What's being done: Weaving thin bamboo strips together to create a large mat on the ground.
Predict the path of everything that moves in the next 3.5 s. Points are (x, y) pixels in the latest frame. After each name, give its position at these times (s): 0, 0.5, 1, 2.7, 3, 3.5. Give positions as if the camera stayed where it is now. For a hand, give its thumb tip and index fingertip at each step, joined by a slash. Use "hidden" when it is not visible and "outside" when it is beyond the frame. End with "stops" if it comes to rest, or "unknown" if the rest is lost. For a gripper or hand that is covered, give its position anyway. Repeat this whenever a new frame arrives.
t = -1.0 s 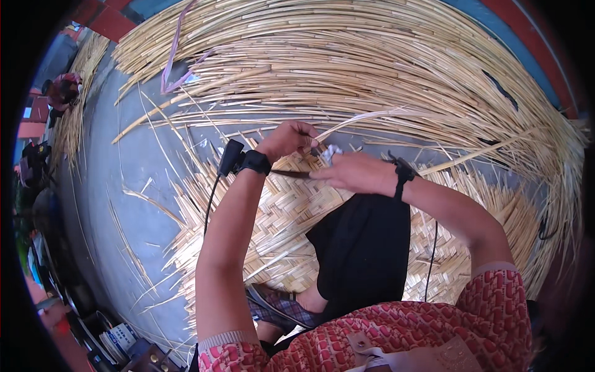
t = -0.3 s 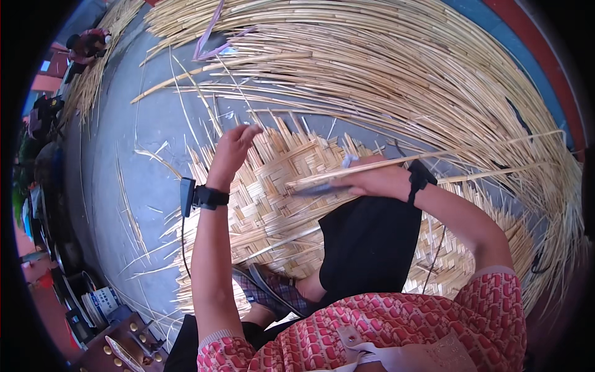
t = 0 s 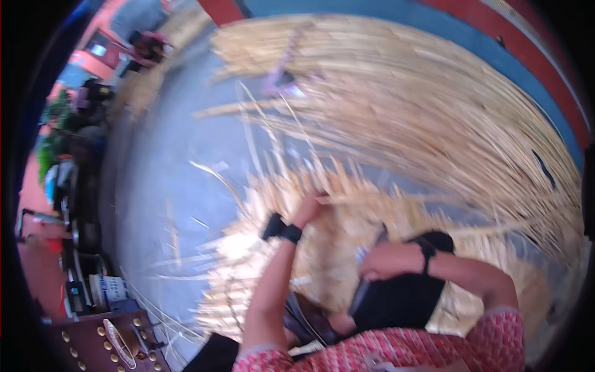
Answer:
dark metal knife: (363, 284) (372, 268) stops
long thin bamboo strip: (395, 198) (373, 190) (359, 199) hidden hidden hidden
left hand: (331, 206)/(328, 196) (338, 203)/(331, 202) (337, 208)/(331, 205) (302, 211)/(288, 198) (313, 236)/(299, 211) (350, 211)/(353, 206)
right hand: (368, 279)/(371, 275) (385, 153)/(384, 138) (340, 181)/(340, 168) (351, 187)/(351, 179) (360, 194)/(360, 188) (369, 181)/(370, 166)

